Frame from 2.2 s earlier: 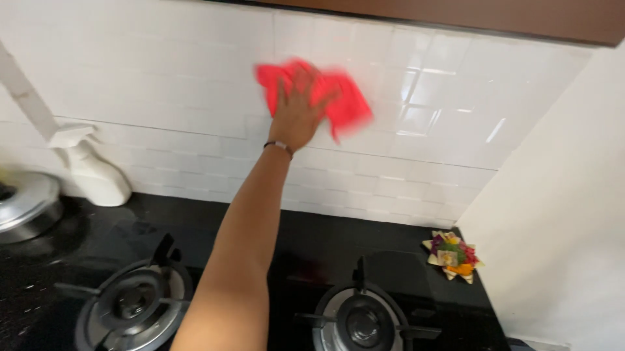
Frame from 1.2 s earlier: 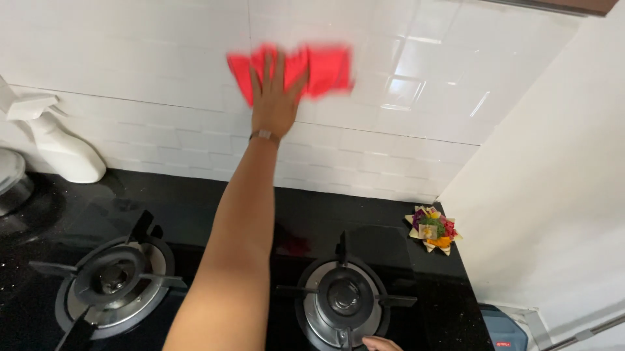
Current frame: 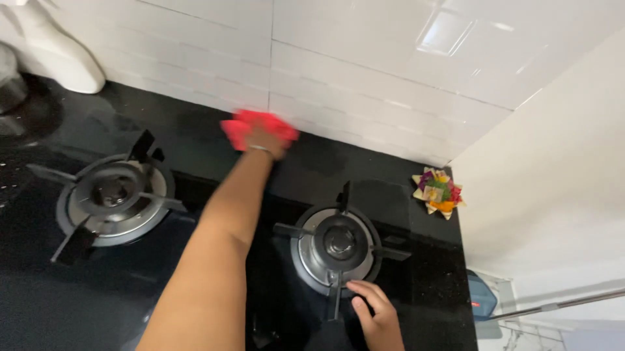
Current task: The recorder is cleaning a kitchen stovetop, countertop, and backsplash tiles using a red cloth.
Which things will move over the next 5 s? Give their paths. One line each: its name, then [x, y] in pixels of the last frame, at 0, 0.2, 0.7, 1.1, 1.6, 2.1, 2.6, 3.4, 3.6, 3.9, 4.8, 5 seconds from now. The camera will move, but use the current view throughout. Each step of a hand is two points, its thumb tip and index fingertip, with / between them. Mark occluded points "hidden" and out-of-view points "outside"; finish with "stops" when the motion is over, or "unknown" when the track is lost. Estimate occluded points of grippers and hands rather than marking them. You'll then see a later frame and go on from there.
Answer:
red cleaning cloth: [259, 129] [318, 159] [329, 172] [308, 172] [272, 200] [293, 278] outside [439, 207] [367, 196] [347, 178] [438, 232] [431, 254]
left hand: [283, 150]/[280, 138] [315, 174]/[320, 168] [322, 198]/[333, 189] [302, 200]/[314, 192] [271, 228]/[280, 217] [311, 312]/[309, 304] outside outside outside unknown
right hand: [354, 298]/[349, 286] [353, 305]/[349, 291] [353, 308]/[348, 294] [357, 303]/[352, 291] [376, 289]/[368, 279] [427, 345]/[421, 328] outside [437, 206]/[438, 186] [370, 213]/[362, 191] [353, 200]/[347, 181] [445, 215]/[435, 203] [436, 247]/[437, 230]

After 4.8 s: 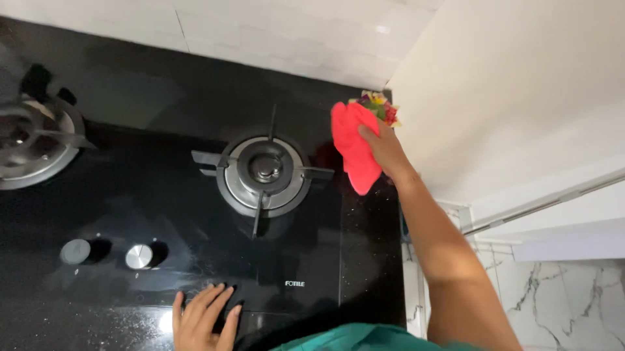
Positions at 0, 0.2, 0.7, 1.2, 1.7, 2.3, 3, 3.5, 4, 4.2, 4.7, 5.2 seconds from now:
red cleaning cloth: [356, 144] [344, 161] [325, 186] [313, 186] [346, 168] [277, 133] [286, 108] [307, 130] [318, 136] [338, 166] [343, 202] [342, 256]
left hand: [238, 308]/[230, 292] [262, 264]/[243, 249] [267, 224]/[255, 228] [263, 227]/[249, 231] [261, 228]/[249, 232] [259, 226]/[247, 230] stops
right hand: [359, 126]/[353, 118] [347, 153]/[349, 139] [319, 185]/[323, 172] [312, 183]/[317, 165] [336, 169]/[338, 147] [269, 129]/[262, 128] [290, 101]/[276, 93] [305, 143]/[292, 128] [312, 152]/[303, 136] [329, 183]/[321, 169] [323, 221]/[320, 202] [332, 275]/[325, 255]

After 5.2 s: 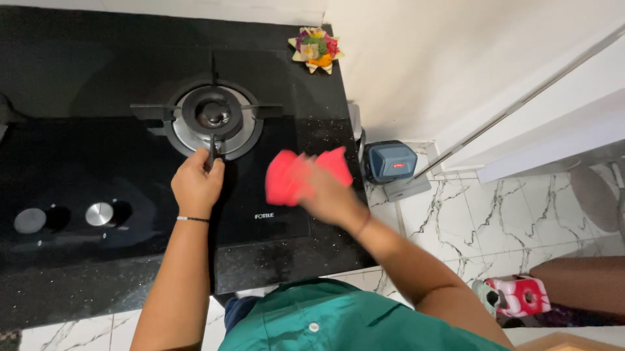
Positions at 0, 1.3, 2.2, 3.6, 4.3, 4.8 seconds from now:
red cleaning cloth: [305, 175] [338, 157] [324, 133] [300, 187] [89, 80] [147, 130]
left hand: [220, 159]/[209, 167] [218, 160]/[207, 170] [223, 162]/[209, 170] [264, 194]/[244, 171] [100, 95]/[86, 48] [169, 120]/[170, 107]
right hand: [298, 194]/[289, 178] [331, 171]/[329, 149] [288, 132]/[281, 115] [293, 179]/[268, 169] [220, 229]/[209, 195] [209, 230]/[206, 203]

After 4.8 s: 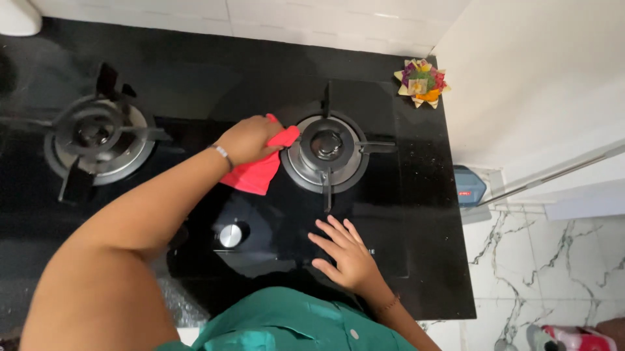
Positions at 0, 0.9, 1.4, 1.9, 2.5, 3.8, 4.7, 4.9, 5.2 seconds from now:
red cleaning cloth: [259, 156] [276, 107] [253, 96] [254, 90] [202, 72] [237, 131] [301, 216] [325, 240] [327, 244]
left hand: [279, 149]/[281, 136] [292, 111]/[306, 103] [265, 92]/[274, 81] [270, 89]/[266, 79] [217, 66]/[206, 49] [258, 134]/[261, 112] [338, 239]/[326, 214] [348, 271]/[347, 241] [299, 273]/[304, 255]
right hand: [313, 263]/[311, 236] [316, 253]/[313, 236] [323, 248]/[316, 234] [324, 247]/[320, 232] [324, 248]/[319, 233] [332, 245]/[326, 231] [354, 244]/[347, 232] [345, 262]/[336, 241] [316, 258]/[313, 233]

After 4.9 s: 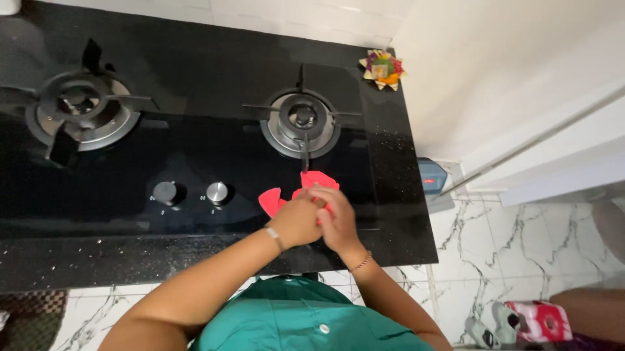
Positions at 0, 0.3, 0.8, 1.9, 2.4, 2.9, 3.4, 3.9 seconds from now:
red cleaning cloth: [303, 195] [305, 199] [325, 199] [314, 87] [325, 77] [321, 68] [298, 70] [303, 71]
left hand: [324, 223]/[323, 199] [280, 221]/[285, 206] [285, 150]/[281, 138] [271, 114]/[254, 104] stops
right hand: [321, 208]/[313, 192] [295, 213]/[292, 191] [336, 204]/[324, 193] [319, 95]/[319, 72] [326, 88]/[331, 65] [321, 79]/[328, 57] [309, 84]/[303, 66] [312, 88]/[307, 72]

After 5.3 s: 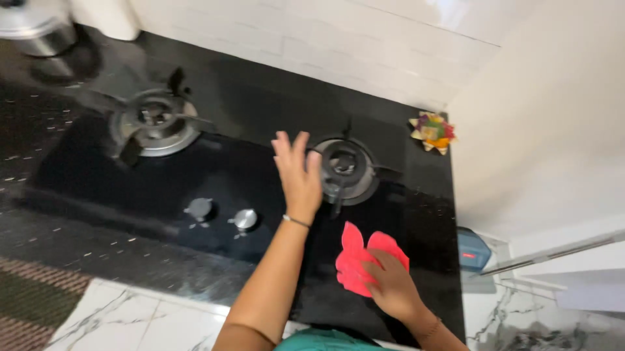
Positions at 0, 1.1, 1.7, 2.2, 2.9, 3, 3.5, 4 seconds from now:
red cleaning cloth: [369, 260] [227, 84] [327, 98] [216, 71] [243, 150] [227, 164] [253, 136] [290, 117]
left hand: [314, 153]/[302, 132] [198, 252]/[193, 237] [201, 254]/[193, 238] [205, 254]/[199, 239] [184, 242]/[176, 221] [183, 241]/[175, 221] [184, 241]/[176, 221] [185, 249]/[178, 227]
right hand: [372, 273]/[369, 254] [201, 91]/[207, 69] [305, 94]/[316, 85] [190, 78]/[198, 58] [223, 165]/[220, 138] [210, 181]/[203, 154] [232, 148]/[226, 137] [270, 121]/[281, 104]

